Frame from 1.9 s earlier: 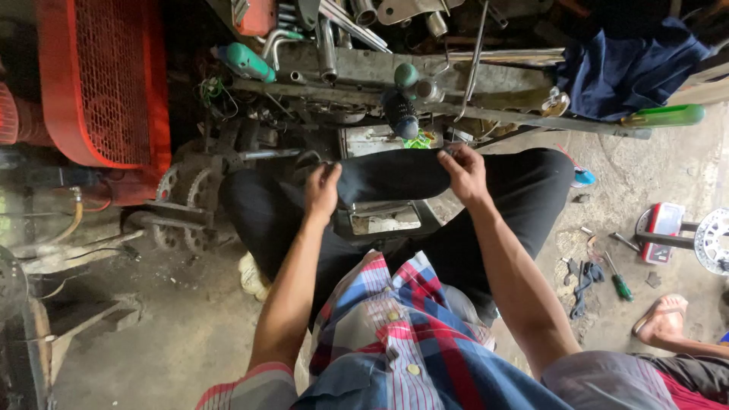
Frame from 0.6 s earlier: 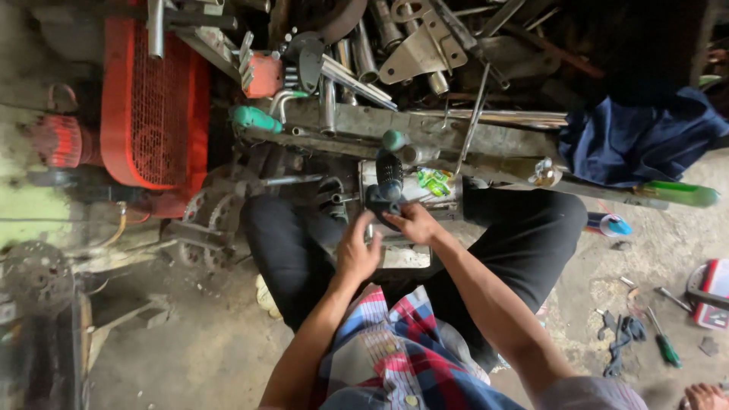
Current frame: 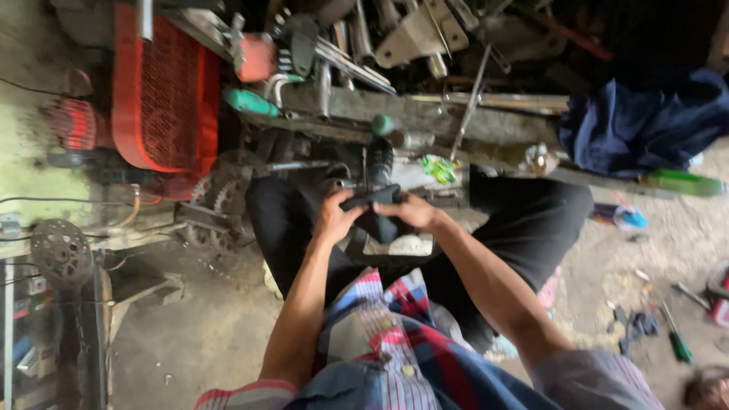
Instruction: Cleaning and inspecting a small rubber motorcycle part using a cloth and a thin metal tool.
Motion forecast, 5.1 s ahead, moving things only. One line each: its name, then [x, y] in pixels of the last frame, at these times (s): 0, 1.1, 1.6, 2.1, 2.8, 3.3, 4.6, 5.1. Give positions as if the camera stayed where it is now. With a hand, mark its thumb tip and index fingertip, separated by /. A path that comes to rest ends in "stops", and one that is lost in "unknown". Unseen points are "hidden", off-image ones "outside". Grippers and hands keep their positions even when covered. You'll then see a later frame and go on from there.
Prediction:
black rubbery cloth piece: [374, 211] hidden [398, 214] [396, 189] [366, 218] [370, 224] stops
thin bent metal tool: hidden hidden hidden [454, 98] [343, 229] [363, 222] [357, 208] hidden
left hand: [363, 207]/[354, 193] [464, 114]/[457, 106] [455, 104]/[452, 119] [414, 139]/[394, 142] [325, 222]/[320, 228] [349, 211]/[349, 206] [350, 208]/[356, 200] [367, 199]/[366, 192]
right hand: [375, 209]/[375, 210] [389, 187]/[381, 178] [383, 191]/[382, 178] [383, 195]/[392, 195] [369, 215]/[369, 214] [369, 218]/[371, 223] [386, 216]/[373, 209] [366, 211]/[367, 209]

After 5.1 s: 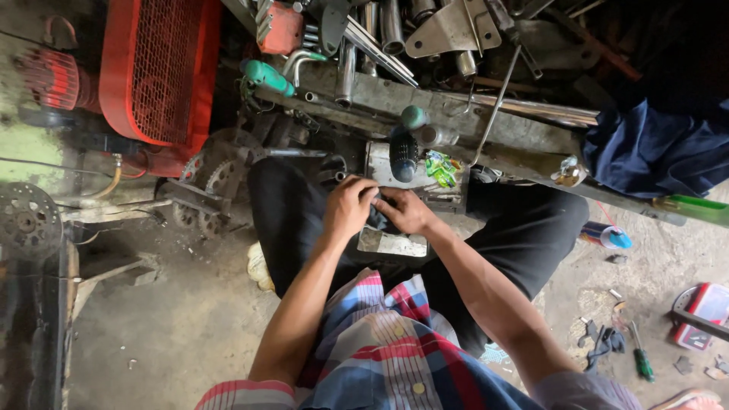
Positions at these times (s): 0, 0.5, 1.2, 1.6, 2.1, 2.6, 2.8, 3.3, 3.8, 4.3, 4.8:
black rubbery cloth piece: [377, 215] [367, 214] [375, 210] [373, 207] [377, 202] [376, 217] [372, 213] [380, 209] [378, 211] [381, 203] [372, 201]
thin bent metal tool: hidden hidden hidden hidden hidden hidden hidden [364, 201] [352, 189] [310, 177] [339, 180]
left hand: [378, 190]/[377, 184] [363, 190]/[363, 193] [366, 193]/[364, 190] [366, 194]/[368, 199] [374, 199]/[372, 208] [372, 198]/[365, 195] [363, 190]/[360, 187] [369, 207]/[365, 207] [334, 185]/[335, 195] [298, 172]/[305, 173] [330, 177]/[337, 176]
right hand: [374, 203]/[374, 201] [370, 215]/[374, 205] [382, 199]/[384, 201] [382, 198]/[382, 200] [380, 204]/[382, 194] [375, 219]/[375, 209] [373, 217]/[376, 207] [380, 209]/[383, 202] [377, 204]/[382, 202] [381, 200]/[387, 196] [374, 204]/[371, 198]

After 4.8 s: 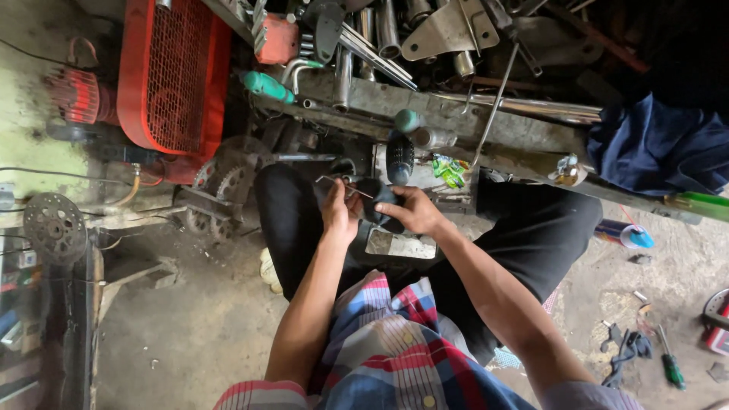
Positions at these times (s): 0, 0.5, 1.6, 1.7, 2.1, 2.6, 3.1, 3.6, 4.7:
black rubbery cloth piece: [378, 205] [381, 215] [383, 199] [383, 198] [385, 203] [389, 198] [407, 195] [399, 201] [385, 194]
thin bent metal tool: [346, 186] [347, 196] [370, 200] [371, 199] [369, 199] [376, 206] [358, 194] [375, 200] [381, 213]
left hand: [337, 182]/[344, 181] [337, 185]/[343, 186] [371, 202]/[369, 202] [371, 200]/[368, 202] [365, 203]/[363, 203] [379, 214]/[375, 215] [355, 202]/[360, 206] [371, 209]/[376, 218] [378, 210]/[375, 224]
right hand: [379, 208]/[377, 202] [376, 224]/[371, 211] [386, 195]/[386, 196] [386, 196]/[386, 195] [392, 189]/[388, 193] [391, 190]/[393, 191] [418, 168]/[409, 167] [393, 187]/[390, 189] [392, 188]/[385, 190]

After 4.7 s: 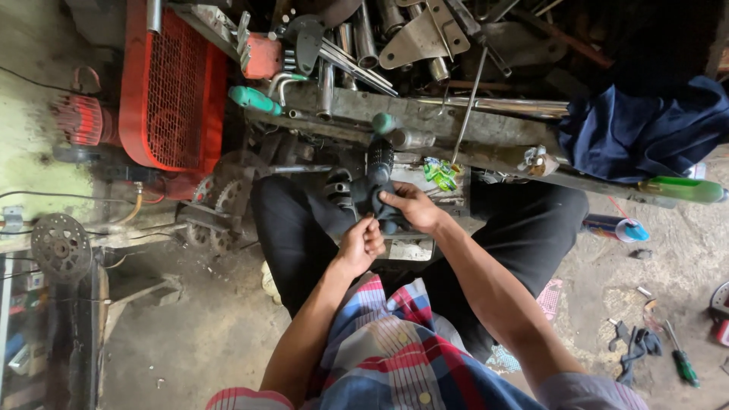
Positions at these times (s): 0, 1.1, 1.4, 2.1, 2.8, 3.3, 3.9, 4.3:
black rubbery cloth piece: [376, 199] [374, 200] [378, 196] [372, 201] [368, 215] stops
thin bent metal tool: [374, 219] [369, 222] [377, 223] [372, 225] [350, 200] [355, 201] [342, 201] [335, 201]
left hand: [371, 216]/[369, 230] [367, 221]/[371, 233] [374, 222]/[376, 235] [380, 224]/[374, 233] [346, 205]/[346, 199] [358, 201]/[355, 195] [367, 198]/[364, 196] [324, 181]/[322, 179]
right hand: [383, 194]/[377, 196] [383, 188]/[378, 193] [386, 189]/[380, 191] [378, 194]/[373, 200] [367, 218]/[378, 217] [369, 219]/[375, 210] stops

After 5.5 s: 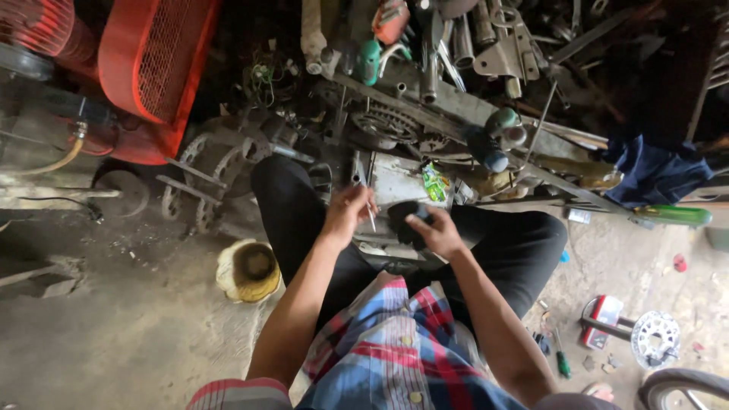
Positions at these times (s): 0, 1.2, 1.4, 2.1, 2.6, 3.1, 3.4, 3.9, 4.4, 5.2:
black rubbery cloth piece: [408, 221] [405, 202] [432, 183] [434, 195] [429, 216] [445, 228] [444, 191] [421, 201] [430, 187] [438, 210]
thin bent metal tool: [370, 214] [392, 221] [399, 220] [396, 205] [399, 214] [375, 189] [398, 199] [392, 213] [389, 198] [379, 182]
left hand: [364, 190]/[370, 195] [390, 220]/[387, 239] [395, 229]/[387, 246] [384, 216]/[385, 230] [390, 219]/[390, 222] [372, 203]/[369, 215] [388, 209]/[381, 218] [386, 215]/[380, 224] [380, 206]/[374, 217] [375, 195]/[378, 202]
right hand: [409, 219]/[408, 217] [399, 209]/[407, 195] [427, 182]/[432, 167] [444, 176]/[433, 176] [434, 185]/[415, 199] [445, 200]/[434, 214] [444, 190]/[441, 185] [415, 216]/[427, 201] [423, 199]/[423, 185] [452, 189]/[438, 185]

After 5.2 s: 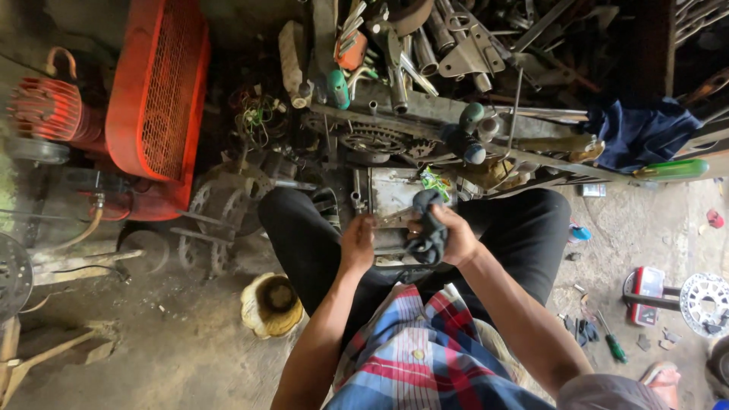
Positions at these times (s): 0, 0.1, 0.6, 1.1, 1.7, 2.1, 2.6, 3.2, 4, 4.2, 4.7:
black rubbery cloth piece: [427, 228] [437, 223] [409, 211] [397, 227] [409, 208] [408, 210] [406, 211] [421, 226] [420, 221] [417, 218] [421, 203]
thin bent metal tool: [370, 208] [363, 205] [376, 225] [379, 221] [383, 221] [381, 225] [382, 224] [383, 213] [372, 212] [382, 216] [389, 221]
left hand: [368, 222]/[373, 228] [358, 219]/[364, 229] [371, 233]/[377, 245] [370, 232]/[373, 247] [371, 234]/[376, 245] [372, 234]/[375, 246] [370, 234]/[375, 245] [365, 230]/[368, 231] [361, 228]/[362, 231] [365, 230]/[365, 232] [369, 230]/[369, 233]
right hand: [436, 206]/[424, 204] [448, 201]/[428, 207] [424, 187]/[410, 198] [394, 210]/[387, 217] [401, 221]/[397, 195] [401, 223]/[401, 199] [400, 226]/[397, 202] [423, 208]/[416, 217] [426, 203]/[417, 210] [423, 200]/[415, 205] [417, 212]/[416, 186]

